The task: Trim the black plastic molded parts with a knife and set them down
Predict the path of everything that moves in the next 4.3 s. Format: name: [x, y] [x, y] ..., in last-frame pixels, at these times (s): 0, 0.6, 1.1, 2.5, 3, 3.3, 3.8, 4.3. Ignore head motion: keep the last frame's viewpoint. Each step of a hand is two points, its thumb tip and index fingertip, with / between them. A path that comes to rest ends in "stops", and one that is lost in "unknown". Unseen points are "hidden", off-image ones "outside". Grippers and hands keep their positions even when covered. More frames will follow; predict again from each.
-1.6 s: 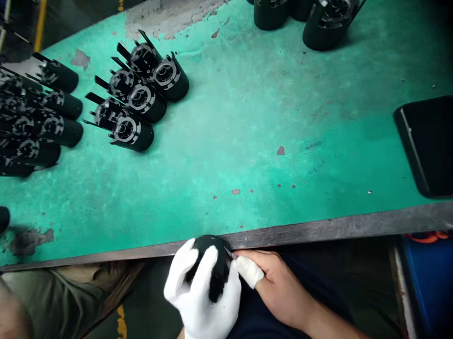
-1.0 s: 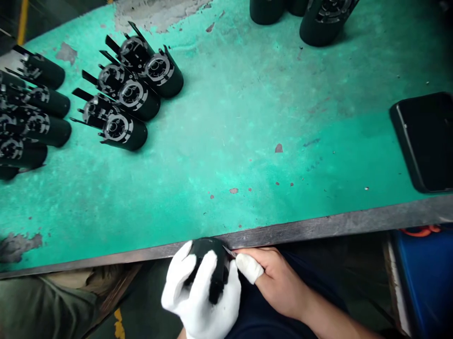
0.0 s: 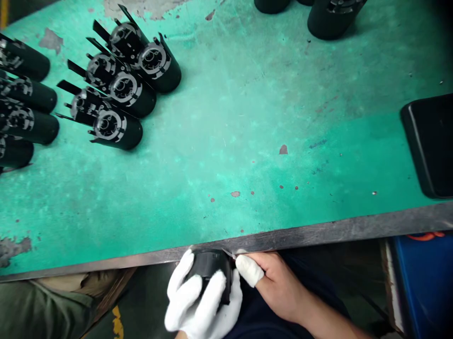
black plastic molded part: [210, 273] [209, 276] [209, 275] [141, 108] stops
black plastic molded part: [333, 16] [333, 16] [333, 16] [333, 16] [333, 16] outside [231, 207] [236, 209]
small trimming knife: [231, 254] [227, 253] [228, 254] hidden [358, 21] outside [280, 210] [265, 219]
left hand: [225, 260]/[226, 277] [224, 259]/[230, 281] [226, 263]/[229, 277] [180, 202]/[173, 176] unknown
right hand: [240, 262]/[240, 285] [236, 262]/[235, 285] [238, 260]/[250, 285] unknown

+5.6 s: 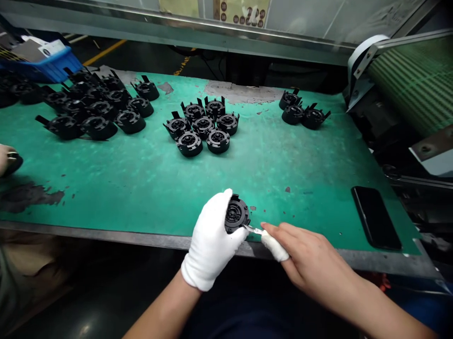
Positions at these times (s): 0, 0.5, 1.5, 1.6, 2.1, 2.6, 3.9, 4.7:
black plastic molded part: [236, 214] [238, 214] [235, 211] [230, 203] [230, 198] [234, 203] [242, 212] [243, 214]
small trimming knife: [256, 231] [287, 196] [284, 200] [279, 204] [251, 201] [279, 184] [258, 219] [260, 219]
left hand: [245, 224]/[232, 192] [247, 223]/[234, 191] [236, 224]/[239, 190] [224, 220]/[238, 187] [241, 208]/[227, 175] [238, 214]/[238, 178] [263, 227]/[244, 192] [263, 227]/[243, 192]
right hand: [282, 249]/[261, 228] [304, 215]/[287, 201] [305, 213]/[290, 202] [299, 217]/[284, 206] [271, 211]/[254, 199] [298, 199]/[283, 187] [285, 237]/[266, 215] [283, 232]/[266, 219]

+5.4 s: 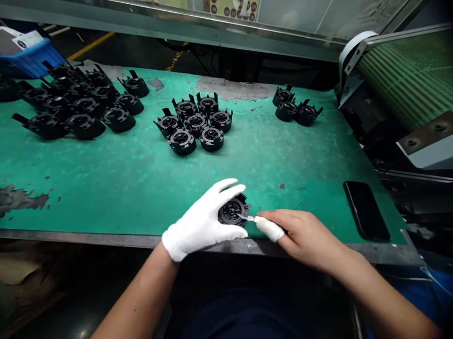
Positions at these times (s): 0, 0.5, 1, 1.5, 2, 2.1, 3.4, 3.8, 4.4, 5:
small trimming knife: [251, 218] [242, 217] [243, 210] [245, 215] [249, 219] [249, 220] [257, 220] [267, 207] [247, 202] [254, 216]
left hand: [249, 238]/[243, 188] [250, 225]/[232, 187] [252, 224]/[232, 188] [255, 225]/[230, 189] [254, 226]/[231, 187] [254, 225]/[231, 187] [255, 228]/[235, 195] [250, 223]/[231, 202] [251, 222]/[227, 188] [252, 222]/[230, 191]
right hand: [269, 226]/[256, 219] [261, 224]/[249, 217] [263, 220]/[249, 211] [268, 222]/[254, 212] [268, 234]/[256, 233] [266, 236]/[254, 234] [279, 230]/[264, 230] [286, 217]/[267, 208] [270, 203]/[252, 200] [273, 230]/[255, 219]

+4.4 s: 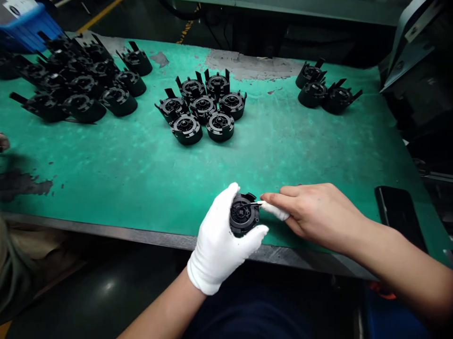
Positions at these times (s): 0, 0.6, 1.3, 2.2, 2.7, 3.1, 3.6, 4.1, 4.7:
small trimming knife: [257, 203] [263, 218] [258, 192] [269, 225] [261, 234] [257, 190] [264, 214] [262, 227] [255, 219]
left hand: [260, 227]/[235, 187] [262, 228]/[238, 191] [256, 267]/[226, 222] [260, 239]/[238, 197] [264, 236]/[237, 197] [252, 280]/[231, 239] [255, 238]/[237, 194] [261, 239]/[237, 199] [261, 237]/[241, 204]
right hand: [284, 207]/[263, 200] [285, 238]/[264, 222] [268, 216]/[255, 203] [289, 245]/[268, 229] [283, 255]/[261, 238] [267, 217]/[254, 204] [286, 234]/[268, 218] [284, 253]/[265, 230] [279, 233]/[265, 220]

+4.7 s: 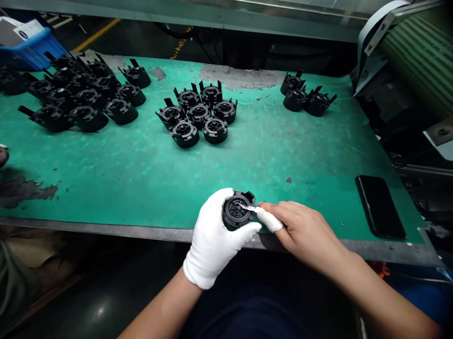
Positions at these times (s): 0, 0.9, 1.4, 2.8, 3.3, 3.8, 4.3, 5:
black plastic molded part: [239, 210] [242, 207] [242, 211] [244, 214] [248, 214] [248, 215] [249, 216] [242, 212]
small trimming knife: [251, 209] [261, 215] [266, 213] [266, 226] [261, 228] [260, 226] [267, 235] [258, 211]
left hand: [256, 223]/[237, 194] [259, 218]/[237, 199] [257, 222]/[239, 194] [263, 228]/[242, 195] [263, 231]/[243, 194] [263, 233]/[248, 194] [248, 223]/[249, 183] [252, 223]/[243, 186]
right hand: [273, 219]/[260, 210] [280, 223]/[265, 212] [285, 225]/[271, 214] [291, 242]/[268, 226] [288, 243]/[263, 229] [288, 241]/[262, 232] [295, 242]/[270, 239] [286, 219]/[265, 208]

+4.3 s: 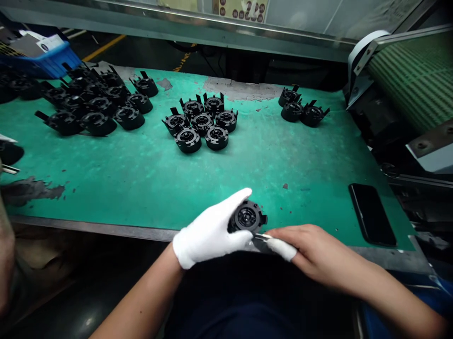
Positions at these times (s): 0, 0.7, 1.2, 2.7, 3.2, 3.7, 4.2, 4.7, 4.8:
black plastic molded part: [247, 218] [240, 214] [246, 215] [250, 217] [243, 215] [243, 217] [247, 217] [238, 217] [237, 220]
small trimming knife: [263, 237] [256, 215] [259, 210] [259, 213] [267, 218] [257, 228] [260, 226] [267, 226] [253, 244]
left hand: [245, 225]/[247, 187] [250, 226]/[241, 190] [255, 223]/[241, 193] [257, 220]/[243, 197] [251, 227]/[240, 190] [249, 229]/[247, 189] [248, 231]/[255, 190] [249, 228]/[236, 194] [249, 230]/[228, 197]
right hand: [290, 245]/[266, 241] [282, 222]/[262, 212] [278, 220]/[265, 209] [276, 224]/[265, 212] [284, 231]/[266, 219] [288, 243]/[259, 224] [284, 241]/[261, 228] [271, 241]/[262, 247] [260, 253]/[251, 258]

